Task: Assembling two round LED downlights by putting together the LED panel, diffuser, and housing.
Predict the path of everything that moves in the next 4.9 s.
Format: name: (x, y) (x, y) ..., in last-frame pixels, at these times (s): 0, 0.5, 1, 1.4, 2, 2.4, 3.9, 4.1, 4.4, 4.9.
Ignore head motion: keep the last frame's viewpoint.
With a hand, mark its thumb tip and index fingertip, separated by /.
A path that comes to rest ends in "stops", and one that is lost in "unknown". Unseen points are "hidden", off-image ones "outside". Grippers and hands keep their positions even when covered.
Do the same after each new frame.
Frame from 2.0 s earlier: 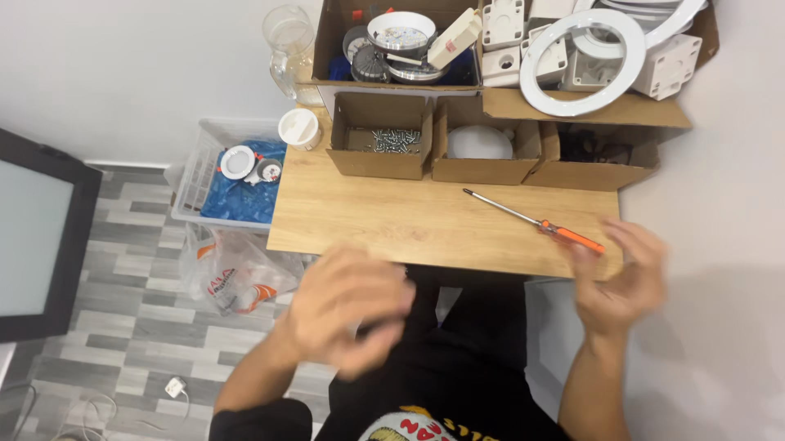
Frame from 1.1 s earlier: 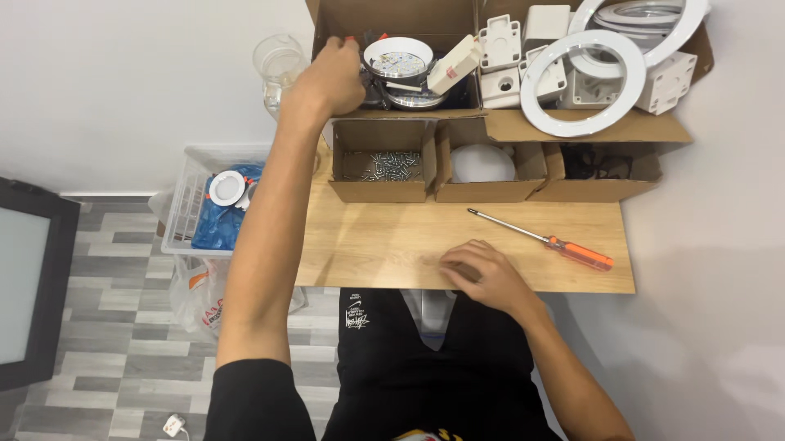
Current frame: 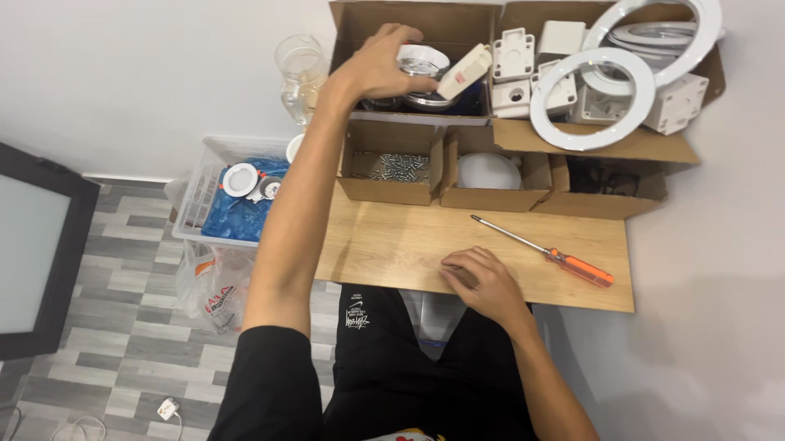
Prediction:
white-rimmed LED panel with wired driver: (417, 61) (412, 30) (336, 44) (240, 40) (166, 194) (309, 206) (378, 239) stops
white housing ring: (592, 99) (592, 99) (592, 99) (592, 99) (592, 99) (592, 99) (588, 110) (592, 115) (602, 130) (482, 268)
left hand: (436, 92)/(423, 42) (433, 63)/(399, 43) (371, 66)/(332, 37) (256, 72)/(251, 29) (187, 242)/(179, 177) (336, 250)/(309, 221) (387, 275)/(372, 250) (384, 271)/(369, 244) (391, 264)/(375, 240) (478, 331)/(442, 253)
right hand: (445, 277)/(447, 273) (445, 273)/(447, 268) (444, 274)/(446, 269) (445, 273)/(446, 267) (446, 273)/(446, 266) (445, 275)/(443, 268) (583, 160)/(566, 150) (592, 161)/(573, 163) (594, 184)/(586, 186) (519, 330)/(520, 318)

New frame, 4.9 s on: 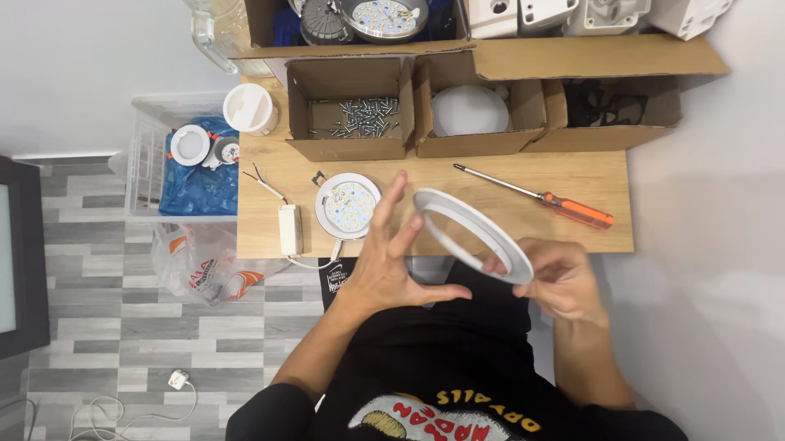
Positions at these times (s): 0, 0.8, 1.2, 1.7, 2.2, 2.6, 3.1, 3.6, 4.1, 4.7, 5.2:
white housing ring: (472, 235) (466, 227) (463, 227) (462, 228) (460, 227) (457, 224) (463, 226) (461, 225) stops
frosted round diffuser: (470, 111) (470, 111) (465, 109) (470, 113) (477, 122) (497, 200) (461, 224) stops
left hand: (472, 299)/(423, 226) (474, 283)/(458, 199) (474, 286)/(455, 204) (474, 285)/(455, 205) (478, 283)/(449, 199) (480, 281)/(438, 197) (468, 284)/(424, 205) (471, 283)/(430, 207) (473, 280)/(432, 208) (473, 279)/(445, 216) (405, 264)/(390, 232)
right hand: (517, 296)/(517, 283) (482, 128)/(480, 112) (443, 150)/(487, 106) (460, 148)/(474, 94) (472, 170)/(488, 124) (486, 246)/(504, 201) (465, 268)/(464, 226) (463, 266)/(464, 228) (475, 253)/(471, 227) (465, 252)/(471, 231) (465, 249)/(472, 231)

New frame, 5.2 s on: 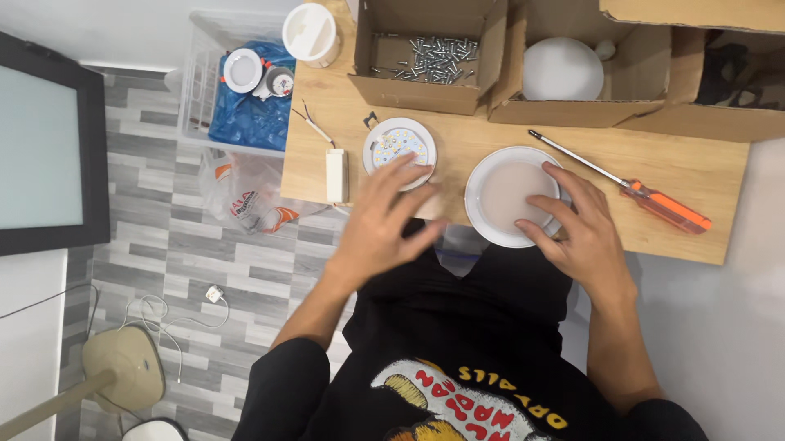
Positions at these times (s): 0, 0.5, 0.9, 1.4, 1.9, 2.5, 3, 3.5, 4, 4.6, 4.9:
white-rimmed LED panel with wired driver: (400, 151) (397, 151) (403, 175) (452, 324) (502, 286) (538, 262) (530, 196) (532, 199) (531, 197) (525, 198) (524, 198)
left hand: (453, 232)/(444, 195) (419, 197)/(417, 192) (403, 222)/(401, 217) (404, 362)/(408, 343) (463, 305)/(473, 283) (502, 277)/(513, 226) (501, 211)/(500, 172) (503, 213)/(503, 174) (500, 210)/(500, 173) stops
right hand: (521, 226)/(533, 208) (523, 228)/(542, 199) (507, 238)/(522, 200) (481, 326)/(481, 256) (528, 323)/(538, 278) (564, 288)/(569, 256) (553, 212)/(560, 191) (556, 214)/(570, 188) (553, 210)/(565, 186) (546, 212)/(556, 187) (545, 212)/(555, 188)

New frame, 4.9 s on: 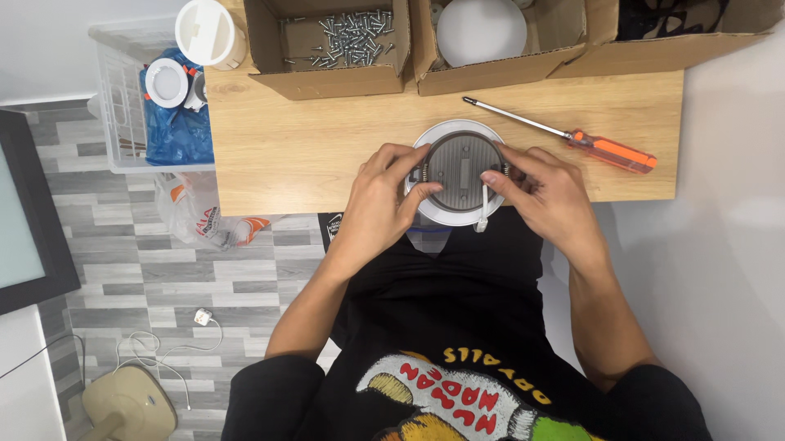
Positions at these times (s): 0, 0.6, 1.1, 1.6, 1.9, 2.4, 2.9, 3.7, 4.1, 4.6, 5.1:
white-rimmed LED panel with wired driver: (465, 172) (462, 172) (460, 174) (457, 174) (457, 174) (455, 177) (455, 175) (460, 174) (464, 181) (472, 219) (472, 220)
white housing ring: (459, 173) (457, 173) (456, 174) (455, 174) (455, 174) (455, 175) (455, 175) (457, 175) (466, 179) (499, 221) (498, 221)
left hand: (442, 191)/(431, 154) (440, 192)/(429, 154) (443, 195)/(426, 156) (445, 224)/(424, 157) (443, 228)/(423, 159) (439, 227)/(428, 153) (437, 226)/(431, 149) (451, 224)/(481, 152) (458, 231)/(481, 152) (483, 282)/(487, 180) (484, 282)/(489, 183)
right hand: (491, 180)/(497, 153) (489, 182)/(496, 152) (486, 182)/(494, 152) (482, 183)/(488, 144) (481, 184)/(487, 146) (480, 186)/(484, 151) (479, 186)/(485, 150) (503, 177)/(512, 148) (514, 208)/(540, 151) (483, 300)/(510, 149) (483, 303)/(506, 159)

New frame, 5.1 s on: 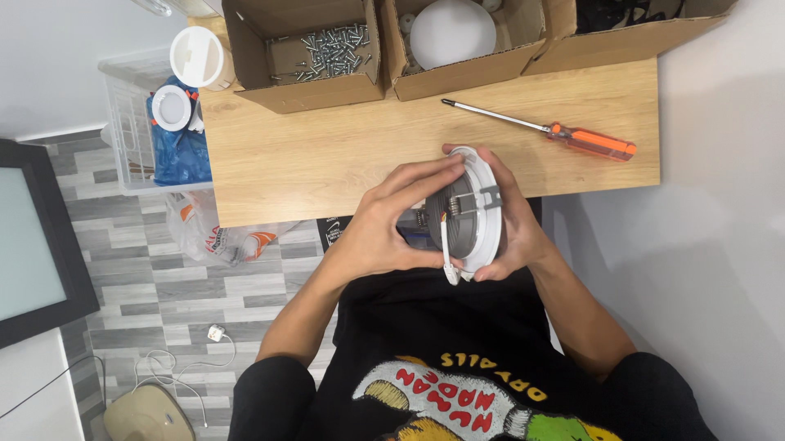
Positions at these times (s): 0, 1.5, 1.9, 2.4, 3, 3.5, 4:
white-rimmed LED panel with wired driver: (453, 213) (451, 222) (450, 225) (440, 236) (443, 247) (388, 227) (225, 194)
white housing ring: (478, 212) (474, 220) (471, 222) (459, 234) (461, 246) (406, 224) (217, 177)
frosted round diffuser: hidden hidden hidden hidden hidden (409, 224) (214, 174)
left hand: (468, 272)/(464, 175) (461, 282)/(455, 180) (462, 289)/(450, 174) (455, 297)/(442, 193) (465, 307)/(444, 206) (387, 285)/(383, 184) (178, 218)/(234, 165)
right hand: (472, 295)/(483, 151) (481, 303)/(467, 151) (465, 308)/(478, 162) (450, 321)/(464, 181) (463, 337)/(472, 203) (442, 331)/(427, 174) (406, 216)/(410, 128)

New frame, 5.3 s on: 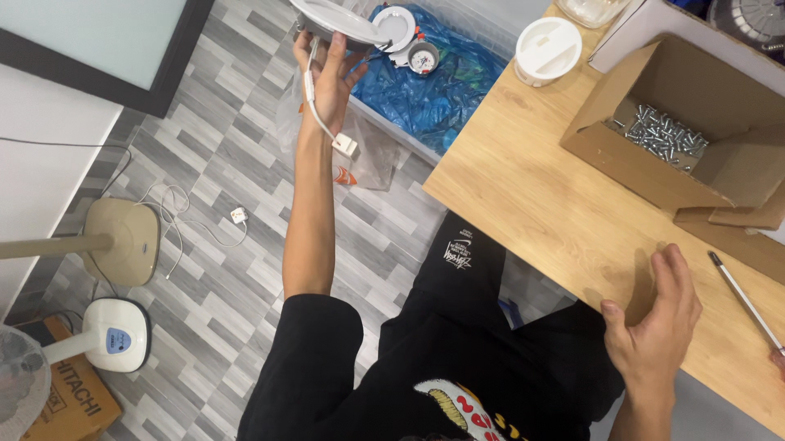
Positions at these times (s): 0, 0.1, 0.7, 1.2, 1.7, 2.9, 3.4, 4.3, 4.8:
white-rimmed LED panel with wired driver: (334, 27) (346, 20) outside (389, 14) (406, 18) stops
white housing ring: (340, 17) (352, 10) outside (390, 7) (407, 14) stops
frosted round diffuser: (341, 15) (353, 8) outside (391, 6) (407, 14) stops
grey-rimmed LED panel: hidden hidden hidden hidden hidden outside outside (754, 234) (614, 232)
left hand: (343, 43)/(321, 32) (352, 29)/(327, 15) outside (398, 14)/(375, 6) (384, 43)/(384, 19) outside outside (729, 305)/outside (615, 282)/(635, 211)
right hand: (609, 308)/(660, 262) (605, 305)/(655, 261) (593, 290)/(636, 260) (595, 304)/(635, 279) (599, 299)/(633, 278) (592, 276)/(634, 263) (611, 295)/(650, 282) (705, 309)/(735, 286) outside

